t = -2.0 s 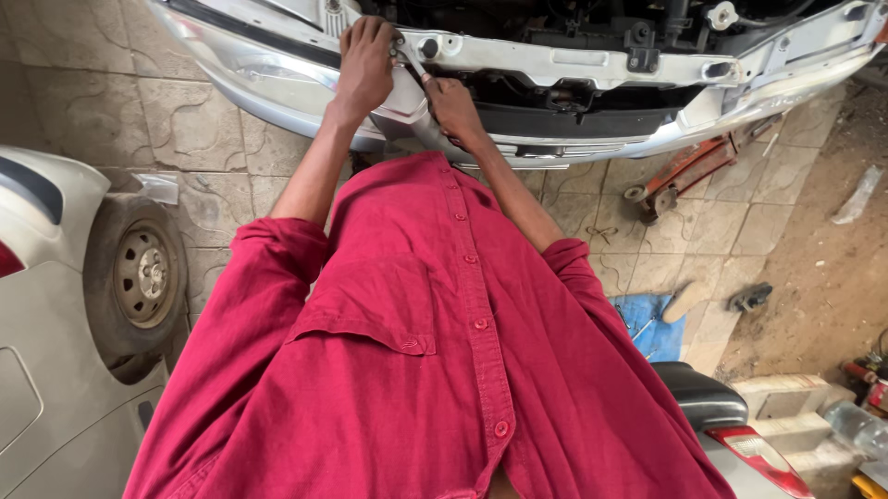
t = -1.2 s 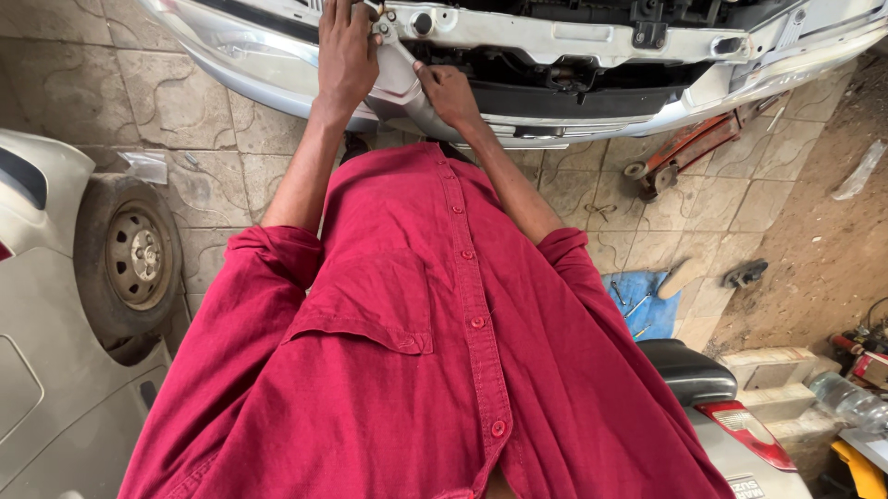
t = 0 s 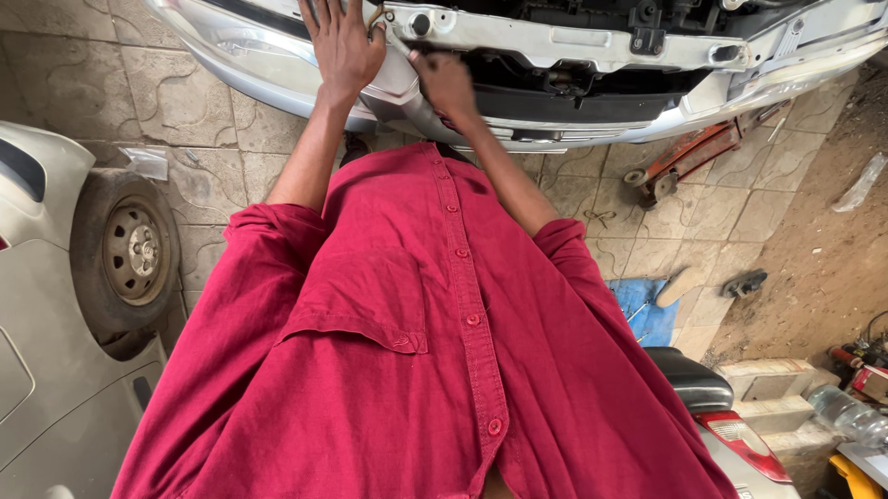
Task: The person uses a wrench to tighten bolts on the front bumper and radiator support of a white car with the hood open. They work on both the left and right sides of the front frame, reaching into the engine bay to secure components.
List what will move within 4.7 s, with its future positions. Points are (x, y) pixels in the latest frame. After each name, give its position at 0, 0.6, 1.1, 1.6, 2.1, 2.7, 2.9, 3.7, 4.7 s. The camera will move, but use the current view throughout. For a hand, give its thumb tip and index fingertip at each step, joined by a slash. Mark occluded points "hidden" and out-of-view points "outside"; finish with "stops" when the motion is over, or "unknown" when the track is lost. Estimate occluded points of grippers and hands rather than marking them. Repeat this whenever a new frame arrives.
silver open-ended wrench: (407, 51) (418, 70) (426, 68) (408, 58) (403, 54) (418, 52) (414, 52) (402, 57) (411, 47)
right hand: (412, 53)/(426, 62) (426, 90)/(422, 89) (434, 85)/(436, 70) (411, 60)/(412, 53) (404, 53)/(400, 53) (434, 53)/(428, 63) (429, 61)/(422, 72) (405, 69)/(399, 92) (419, 50)/(417, 70)

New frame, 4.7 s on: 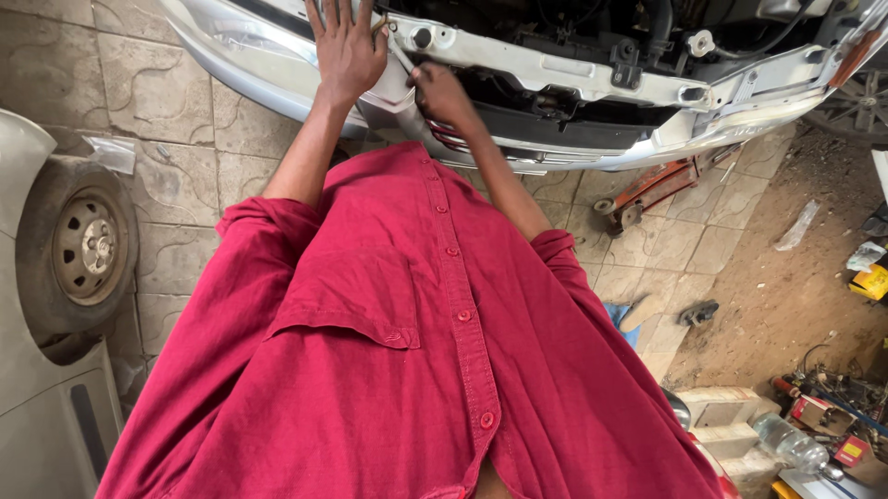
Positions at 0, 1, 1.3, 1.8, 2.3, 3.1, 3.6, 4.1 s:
silver open-ended wrench: (407, 64) (396, 67) (387, 69) (464, 93) (660, 135) (624, 129) (620, 124) (609, 115)
left hand: (383, 26)/outside (380, 31)/outside (371, 28)/outside (407, 44)/outside outside (612, 101)/(639, 73) (630, 91)/(645, 69) (634, 111)/(638, 98)
right hand: (414, 67)/(411, 86) (404, 71)/(403, 87) (391, 76)/(389, 94) (462, 104)/(460, 120) (652, 141)/(636, 146) (624, 133)/(610, 145) (620, 128)/(606, 141) (610, 126)/(600, 137)

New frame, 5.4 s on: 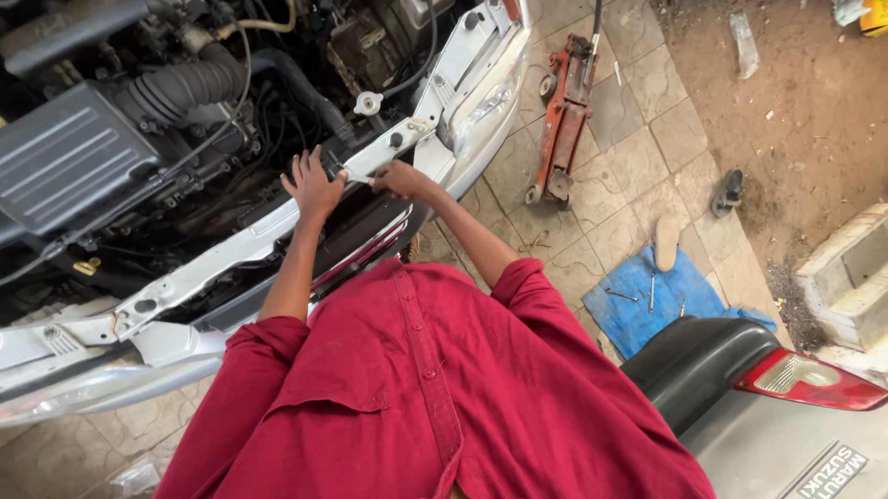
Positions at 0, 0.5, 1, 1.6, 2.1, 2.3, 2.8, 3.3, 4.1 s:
silver open-ended wrench: (365, 180) (357, 188) (353, 192) (354, 188) (358, 182) (347, 191) (355, 184) stops
right hand: (371, 183)/(376, 192) (364, 179)/(362, 192) (357, 202)/(357, 196) (360, 195)/(360, 189) (366, 186)/(367, 182) (351, 199)/(353, 197) (359, 188)/(359, 185) (364, 185)/(363, 188) (360, 184)/(363, 196)

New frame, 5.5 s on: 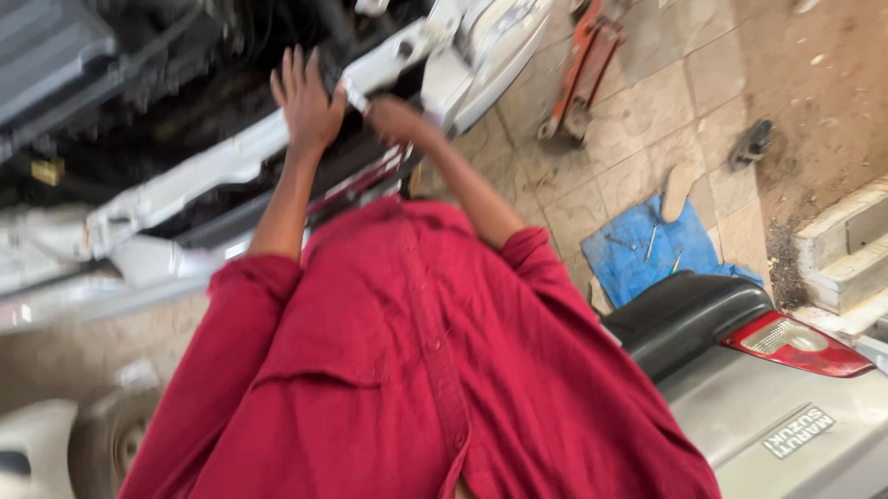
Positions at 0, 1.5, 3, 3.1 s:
silver open-ended wrench: (359, 101) (350, 118) (352, 107) (350, 110)
right hand: (366, 108)/(370, 123) (351, 124)/(348, 140) (359, 111)/(364, 130) (354, 117)/(358, 140)

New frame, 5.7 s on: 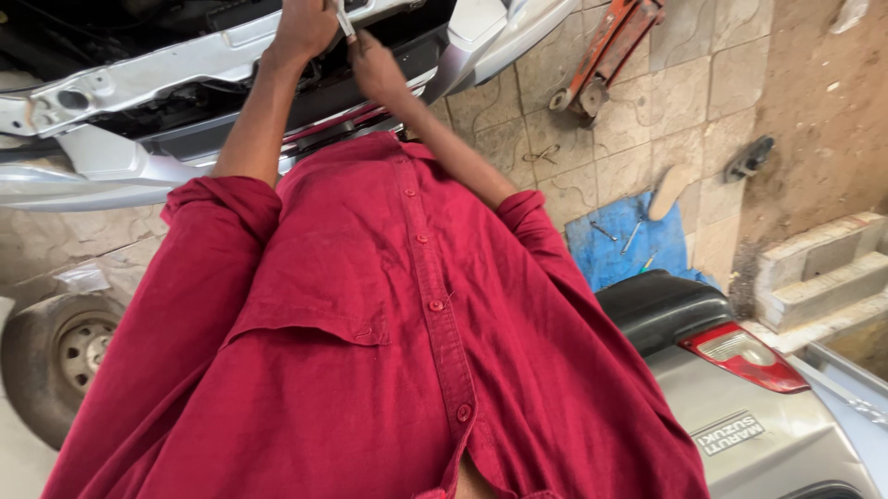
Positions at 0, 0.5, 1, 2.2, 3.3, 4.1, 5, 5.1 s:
silver open-ended wrench: (347, 28) (351, 20) (355, 4) (369, 32) (436, 9) outside stops
right hand: (352, 33)/(354, 50) (359, 23)/(362, 40) (365, 7)/(371, 35) (374, 35)/(365, 51) (436, 15)/(424, 32) outside (341, 5)/outside (341, 7)/outside

